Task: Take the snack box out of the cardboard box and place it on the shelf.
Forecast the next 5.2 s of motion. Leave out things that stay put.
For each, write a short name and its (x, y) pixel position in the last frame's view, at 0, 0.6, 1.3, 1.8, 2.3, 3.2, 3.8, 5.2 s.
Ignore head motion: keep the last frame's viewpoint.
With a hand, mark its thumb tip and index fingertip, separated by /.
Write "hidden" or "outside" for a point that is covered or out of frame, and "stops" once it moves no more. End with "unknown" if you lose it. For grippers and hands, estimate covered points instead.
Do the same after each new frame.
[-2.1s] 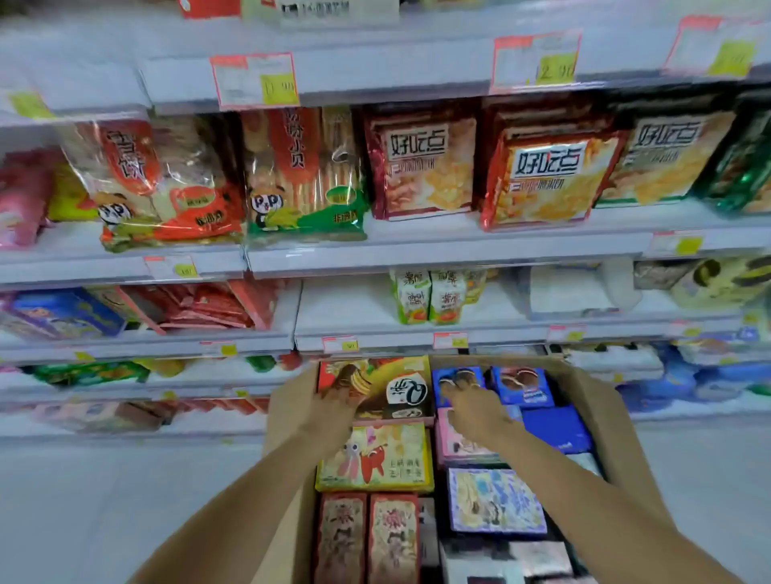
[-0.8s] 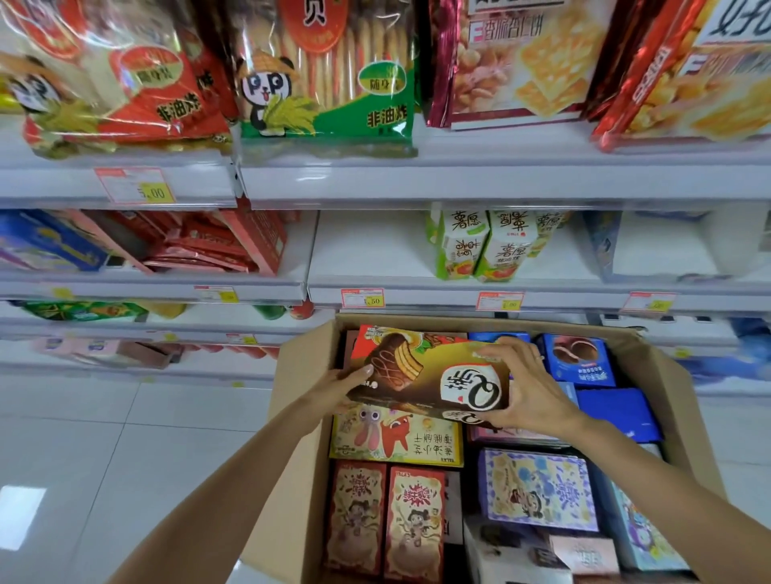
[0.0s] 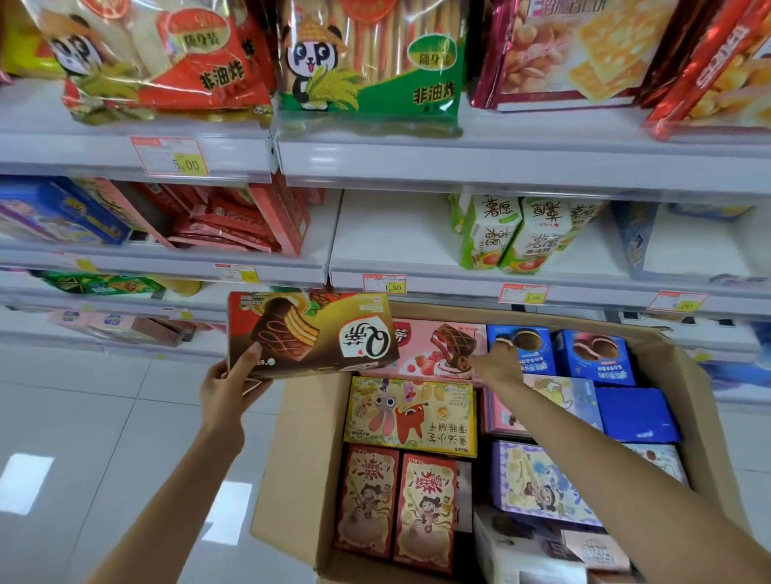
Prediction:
brown and red Q cake box: (313, 334) (283, 335) (285, 342) (226, 372) hidden outside outside hidden
pink Q cake box: (424, 350) (408, 352) (386, 389) hidden hidden hidden hidden hidden
left hand: (256, 350)/(251, 355) (229, 356)/(230, 366) (224, 353)/(218, 358) (172, 324)/(144, 307) unknown
right hand: (467, 357)/(492, 350) (452, 359)/(466, 356) (449, 366)/(481, 341) (453, 342)/(480, 270) unknown

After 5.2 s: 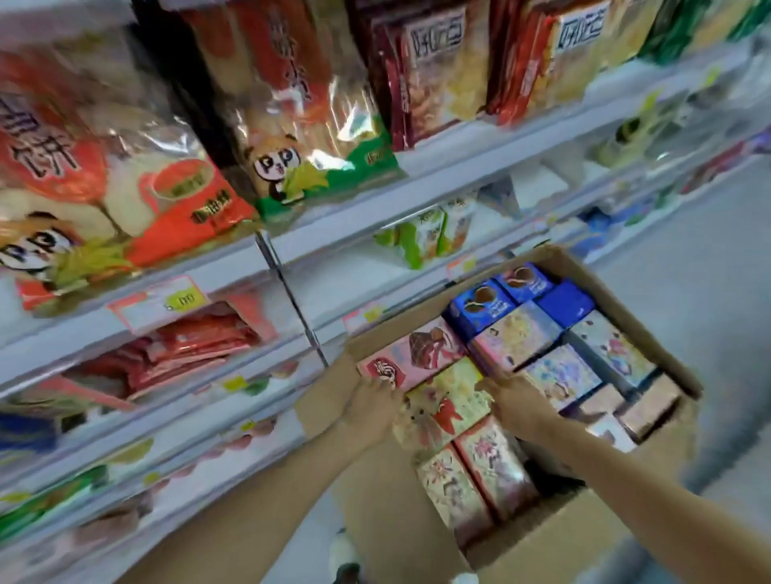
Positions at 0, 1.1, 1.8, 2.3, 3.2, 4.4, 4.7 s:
pink Q cake box: (411, 358) (411, 358) (431, 352) (433, 348) (386, 334) (350, 374) (349, 373)
left hand: (377, 436)/(380, 425) (420, 382)/(391, 342) (411, 376)/(399, 347) (402, 385)/(404, 352) (363, 379)/(323, 354) (336, 422)/(296, 400) (335, 424)/(298, 402)
right hand: (490, 399)/(470, 378) (464, 380)/(458, 379) (467, 375)/(454, 358) (467, 366)/(456, 351) (443, 350)/(424, 333) (435, 373)/(422, 351) (437, 370)/(419, 340)

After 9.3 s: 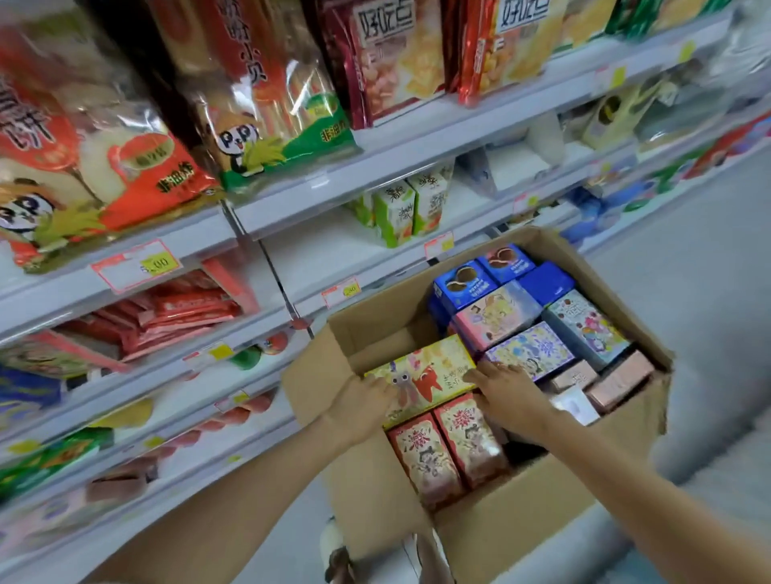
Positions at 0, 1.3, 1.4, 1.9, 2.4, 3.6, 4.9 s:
yellow cartoon biscuit box: (420, 379) (441, 351) (435, 349) (331, 362) (296, 375) outside outside
yellow cartoon biscuit box: hidden (427, 363) (427, 363) (427, 363) (402, 372) hidden outside
left hand: (354, 452)/(369, 423) (457, 380)/(404, 330) (438, 359)/(385, 338) (321, 381)/(303, 374) (283, 396)/(269, 390) outside outside
right hand: (476, 388)/(463, 370) (442, 350)/(445, 339) (442, 339)/(443, 333) (428, 391)/(413, 352) (424, 377)/(414, 355) outside outside

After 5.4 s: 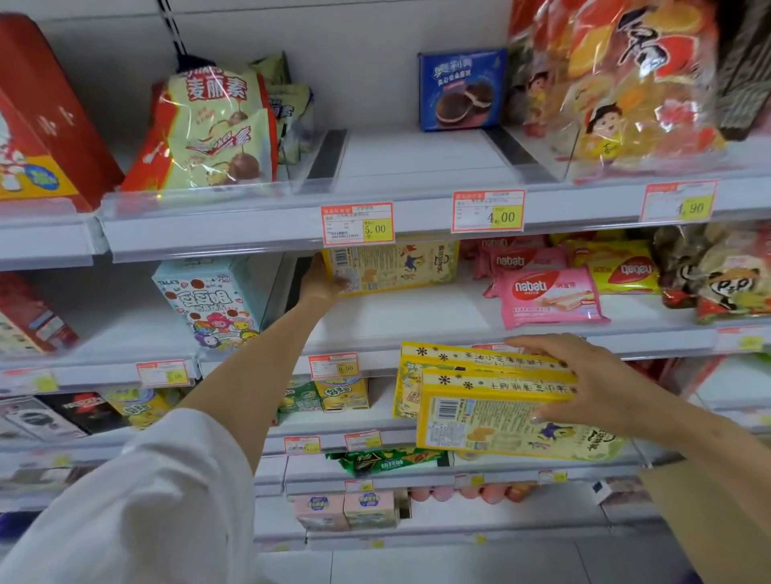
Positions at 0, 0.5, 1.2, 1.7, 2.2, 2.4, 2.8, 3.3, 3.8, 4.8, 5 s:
yellow cartoon biscuit box: (479, 358) (386, 268) hidden hidden hidden hidden hidden hidden hidden hidden hidden
yellow cartoon biscuit box: (518, 415) (420, 297) (405, 277) (372, 277) stops
left hand: (349, 283)/(333, 261) (324, 312)/(318, 291) (389, 301)/(318, 277) (517, 395)/(532, 369) outside outside outside/(758, 520) outside outside outside outside
right hand: (521, 420)/(505, 348) (436, 313)/(419, 257) (487, 328)/(468, 310) (617, 422)/(594, 403) outside outside outside outside outside outside outside

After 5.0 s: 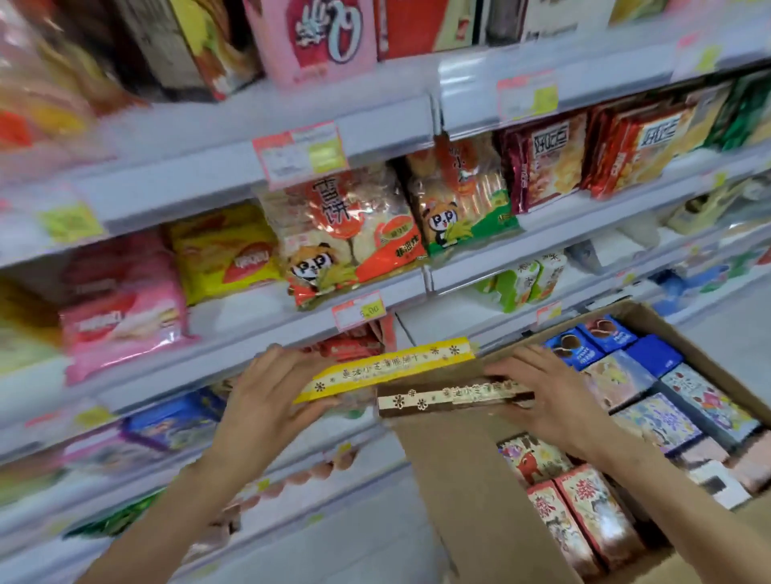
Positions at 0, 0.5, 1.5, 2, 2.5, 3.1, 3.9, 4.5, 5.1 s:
yellow cartoon biscuit box: (385, 370) outside outside stops
brown-edged cream cartoon biscuit box: (455, 396) (122, 464) outside stops
brown-edged cream cartoon biscuit box: (534, 458) (534, 458) (534, 458) (534, 458) (534, 458) (534, 458) (525, 457) (549, 371) (76, 509)
left hand: (342, 390)/(333, 356) outside outside (15, 541)/(37, 528) (399, 465)/(410, 456) (517, 443)/(504, 434) (507, 468)/(484, 428) (522, 394)/(501, 370) (18, 542)/(27, 489)
right hand: (488, 408)/(484, 369) (134, 483)/(128, 432) outside (136, 479)/(102, 469) (501, 518)/(481, 509) (592, 471)/(576, 458) (575, 460)/(564, 453) (563, 427)/(551, 416) (253, 436)/(264, 371)

